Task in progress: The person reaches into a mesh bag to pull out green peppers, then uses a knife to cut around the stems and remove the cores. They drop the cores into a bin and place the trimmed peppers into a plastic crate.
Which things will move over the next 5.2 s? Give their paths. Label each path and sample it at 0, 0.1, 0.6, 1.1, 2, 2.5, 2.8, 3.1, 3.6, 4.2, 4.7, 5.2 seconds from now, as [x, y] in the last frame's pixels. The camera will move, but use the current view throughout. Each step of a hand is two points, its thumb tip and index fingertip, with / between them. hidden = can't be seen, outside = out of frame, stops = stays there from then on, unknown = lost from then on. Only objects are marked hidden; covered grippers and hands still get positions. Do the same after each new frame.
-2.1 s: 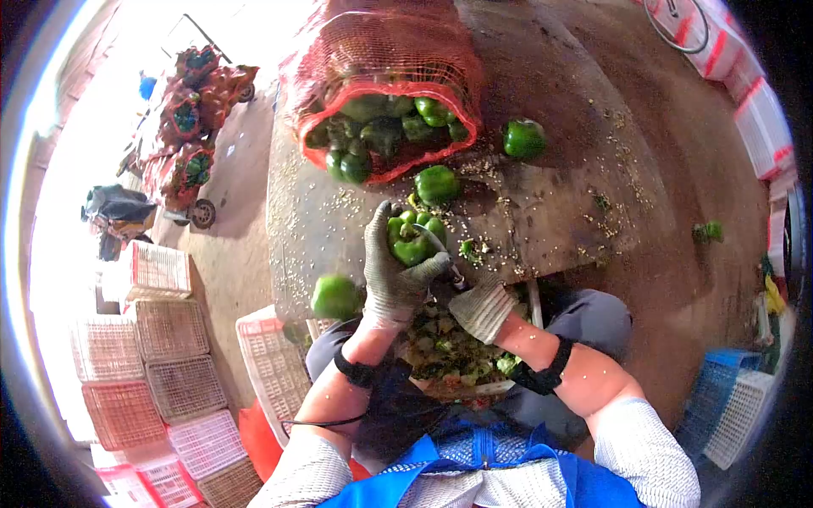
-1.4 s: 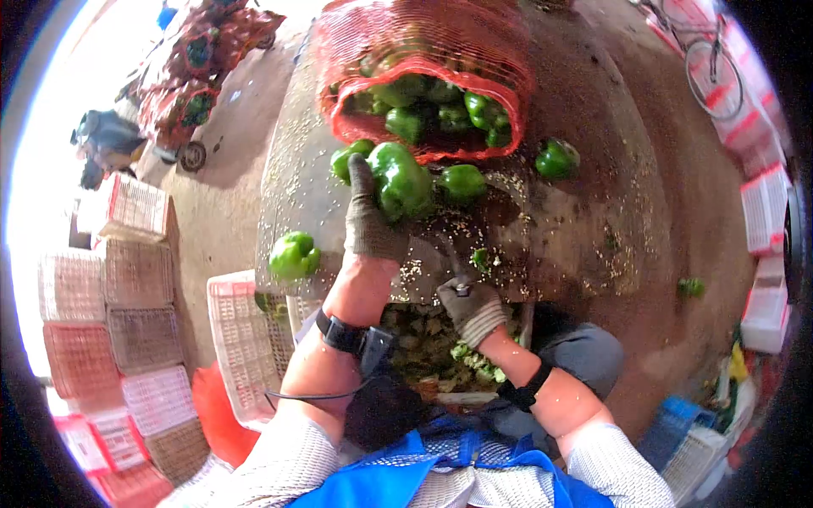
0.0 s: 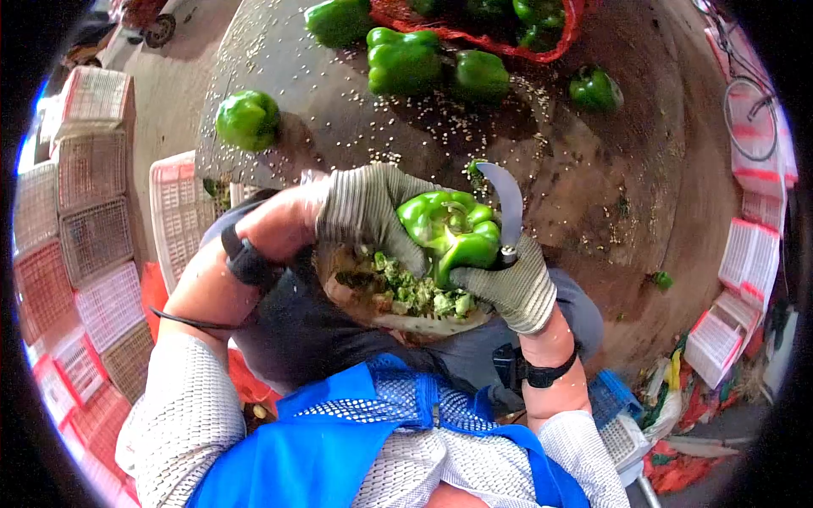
curved knife: [508, 210] [515, 209] [545, 174] [485, 223] [444, 232] [510, 196] [483, 182] [495, 171] [462, 210] [541, 170] [542, 201] [542, 242]
green bell pepper: [450, 234] [442, 233] [444, 146] [396, 272] [428, 229] [438, 195] [445, 203] [445, 198] [434, 257] [469, 238] [465, 240] [168, 249]
left hand: [424, 276]/[463, 225] [401, 267]/[439, 230] [443, 146]/[443, 133] [326, 319]/[344, 258] [407, 188]/[440, 224] [437, 254]/[446, 172] [462, 236]/[471, 204] [452, 248]/[469, 198] [410, 316]/[455, 293] [392, 312]/[437, 273] [423, 266]/[458, 246] [182, 249]/[152, 225]
right hand: [454, 282]/[462, 216] [454, 289]/[457, 221] [474, 220]/[498, 174] [427, 284]/[431, 243] [417, 268]/[450, 214] [439, 267]/[483, 185] [429, 235]/[460, 182] [434, 234]/[467, 177] [417, 288]/[429, 219] [489, 224]/[475, 181] [494, 221]/[452, 187] [506, 290]/[460, 236]

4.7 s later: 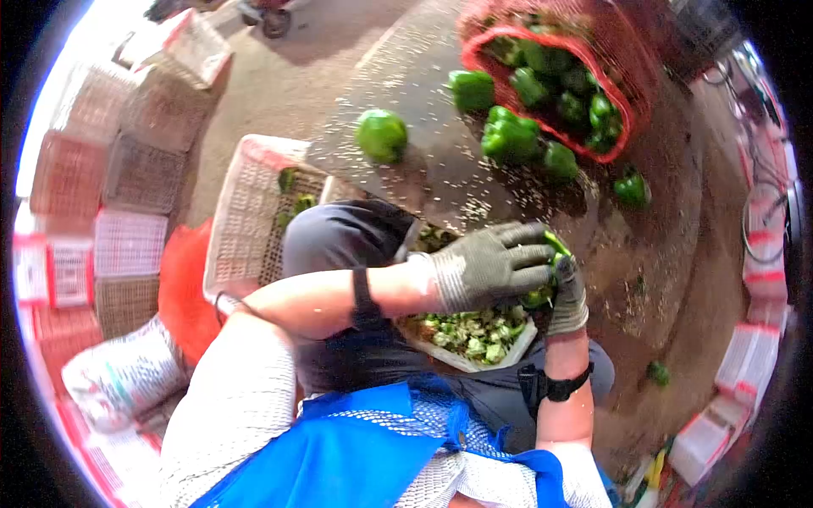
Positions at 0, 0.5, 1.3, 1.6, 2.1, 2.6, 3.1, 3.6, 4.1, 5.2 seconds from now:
curved knife: [601, 246] [602, 266] [564, 237] [556, 249] [560, 225] [521, 227] [595, 230] [580, 253] [584, 267] [609, 262]
green bell pepper: [546, 267] [266, 203] hidden hidden hidden hidden hidden hidden hidden hidden
green bell pepper: [381, 135] [381, 135] [443, 137] [552, 198] [573, 204] [596, 167] [550, 195] [544, 254] [557, 267] [562, 287]
left hand: [514, 279]/[545, 266] [280, 209]/[262, 173] [461, 145]/[425, 94] [532, 234]/[536, 136] [556, 245]/[578, 177] [573, 153]/[543, 114] [547, 190]/[546, 168] [531, 293]/[539, 230] [555, 288]/[566, 231] [258, 152]/[262, 134]
right hand: [569, 255]/[538, 233] [578, 293]/[547, 260] [534, 265]/[534, 250] [530, 267]/[539, 243] [527, 246]/[545, 216] [509, 235]/[508, 238] [551, 245]/[569, 216] [540, 285]/[570, 237] [542, 294]/[577, 236] [578, 304]/[580, 259]

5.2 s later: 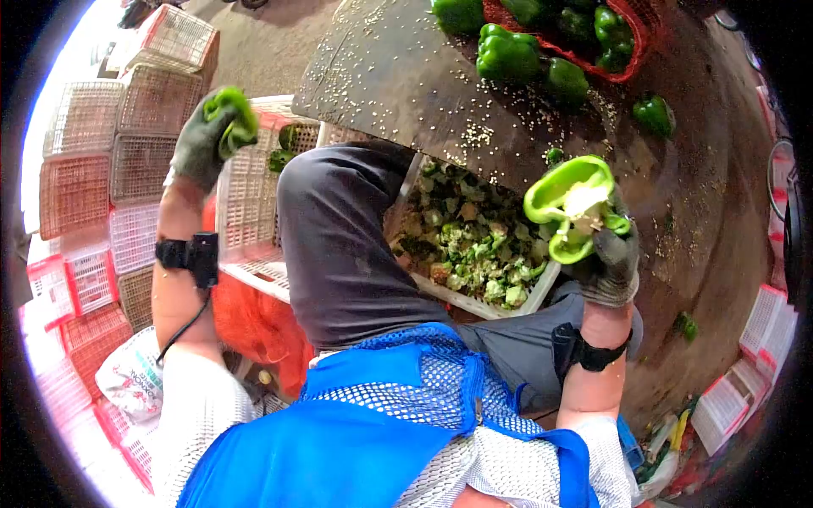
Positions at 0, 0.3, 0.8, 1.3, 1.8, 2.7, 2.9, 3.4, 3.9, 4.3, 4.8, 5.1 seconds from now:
curved knife: [624, 178] [633, 176] [665, 197] [662, 193] [660, 181] [550, 156] [551, 166] [590, 120] [618, 114] [595, 126] [603, 151] [591, 150]
green bell pepper: [572, 207] [550, 194] [590, 200] [594, 198] [588, 193] [547, 146] [537, 143] [558, 112] [582, 117] [565, 137] [567, 165] [553, 178]
left hand: [231, 109]/[236, 92] [335, 184]/[343, 174] [414, 233]/[423, 227] [396, 248]/[400, 244] [295, 184]/[298, 161] [557, 157]/[559, 149] [557, 151]/[556, 145] [555, 107]/[555, 93] [575, 119]/[572, 112] [565, 100]/[561, 130] [561, 221]/[575, 193] [531, 226]/[556, 208]
right hand: [590, 225]/[590, 173] [568, 215]/[566, 167] [608, 216]/[604, 184] [602, 216]/[606, 174] [594, 206]/[603, 161] [528, 176]/[579, 130] [520, 174]/[569, 128] [532, 146]/[585, 104] [554, 135]/[591, 91] [541, 145]/[564, 126] [558, 174]/[568, 150] [548, 196]/[551, 150]

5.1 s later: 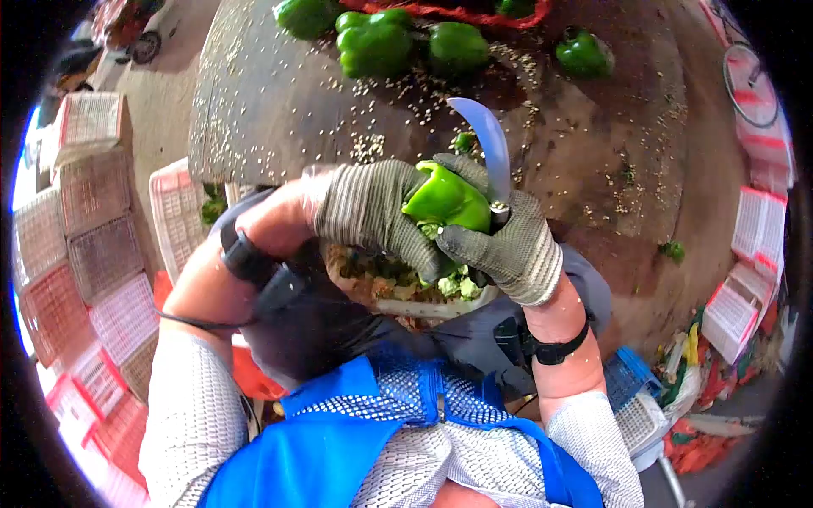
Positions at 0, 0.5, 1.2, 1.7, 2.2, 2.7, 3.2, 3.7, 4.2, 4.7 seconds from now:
curved knife: [493, 152] [509, 146] [488, 177] [467, 208] [512, 175] [461, 152] [458, 155] [466, 138] [407, 154] [490, 126]
green bell pepper: [448, 203] [455, 220] [469, 182] [194, 263] hidden hidden hidden hidden hidden hidden
green bell pepper: [306, 14] [306, 14] [306, 14] [306, 14] [306, 14] outside [386, 120] [432, 120] [366, 56] [393, 138]
left hand: [430, 273]/[465, 231] [408, 328]/[438, 295] [419, 258]/[423, 210] [217, 296]/[204, 264] [216, 186]/[173, 124] outside [417, 180]/[361, 78] [468, 180]/[423, 65] [304, 30]/[359, 14] [392, 127]/[391, 96]
right hand: [439, 239]/[442, 163] [439, 239]/[430, 189] [497, 182]/[463, 155] [443, 295]/[393, 219] [465, 229]/[449, 192] [428, 205]/[434, 180] [428, 215]/[433, 168] [435, 181]/[434, 143] [402, 183]/[407, 171] [437, 173]/[451, 135]

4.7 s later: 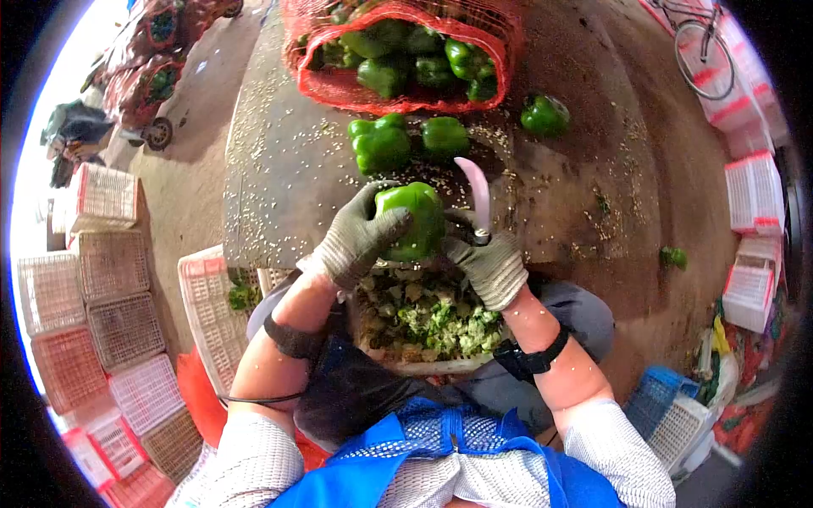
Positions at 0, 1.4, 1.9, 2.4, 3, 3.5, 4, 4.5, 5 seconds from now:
curved knife: [479, 198] [482, 190] [482, 184] [475, 204] [475, 209] [478, 202] [492, 188] [475, 209] [469, 214]
green bell pepper: [409, 220] [433, 248] [445, 237] [436, 249] [459, 233] [436, 242] [448, 231] [434, 251] [446, 241]
left hand: [410, 211]/[404, 187] [414, 206]/[421, 207] [246, 169]/[291, 157] [240, 313]/[231, 299] [459, 255]/[453, 247] [410, 191]/[410, 189] [210, 188]/[234, 206] [344, 317]/[352, 284] [448, 280]/[445, 260]
right hand: [447, 240]/[452, 211] [458, 242]/[454, 231] [451, 235]/[447, 219] [447, 248]/[447, 240] [445, 240]/[453, 247] [447, 240]/[451, 245] [446, 236]/[447, 228] [443, 251]/[447, 250] [447, 252]/[459, 259]

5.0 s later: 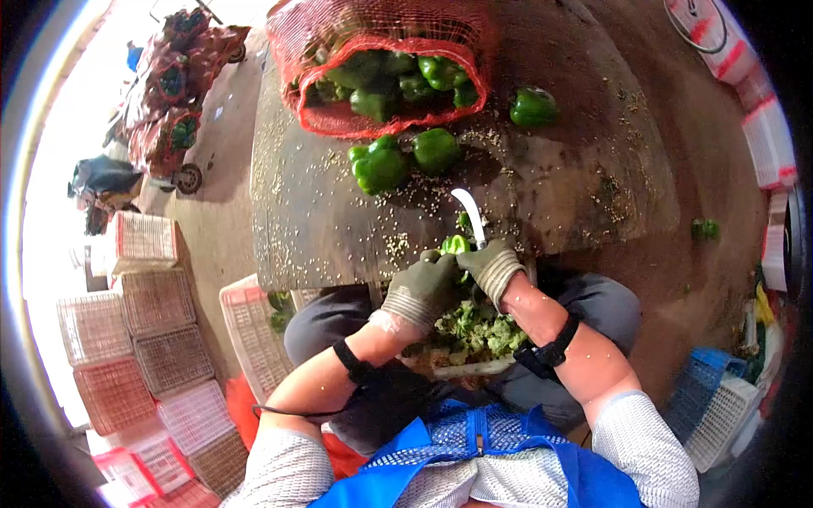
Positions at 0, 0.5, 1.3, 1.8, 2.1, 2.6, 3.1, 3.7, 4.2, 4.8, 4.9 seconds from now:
curved knife: [473, 217] [469, 203] [463, 210] [469, 230] [474, 193] hidden hidden [509, 240] [482, 218] [471, 230] [463, 232]
green bell pepper: [453, 246] [419, 238] [439, 247] [450, 286] [452, 263] [471, 235] [447, 272] hidden hidden hidden hidden
large green bell pepper: [379, 165] [379, 165] [379, 165] [379, 165] [379, 165] [379, 165] [379, 165] [379, 165] [388, 174] [396, 220] [412, 224]
left hand: [454, 283]/[451, 264] [424, 228]/[432, 222] [454, 278]/[461, 241] [447, 337]/[460, 319] [432, 323]/[452, 289] [432, 315]/[451, 277] [432, 330]/[442, 301] [277, 332]/[236, 282] [396, 191]/[397, 158] [424, 245]/[365, 187] [436, 254]/[375, 198]
right hand: [455, 257]/[470, 262] [438, 251]/[449, 219] [430, 275]/[441, 219] [446, 306]/[435, 257] [456, 257]/[440, 231] [493, 215]/[469, 204] [492, 256]/[445, 253] [497, 277]/[466, 262] [462, 261]/[458, 251] [457, 269]/[456, 248] [453, 273]/[449, 255]

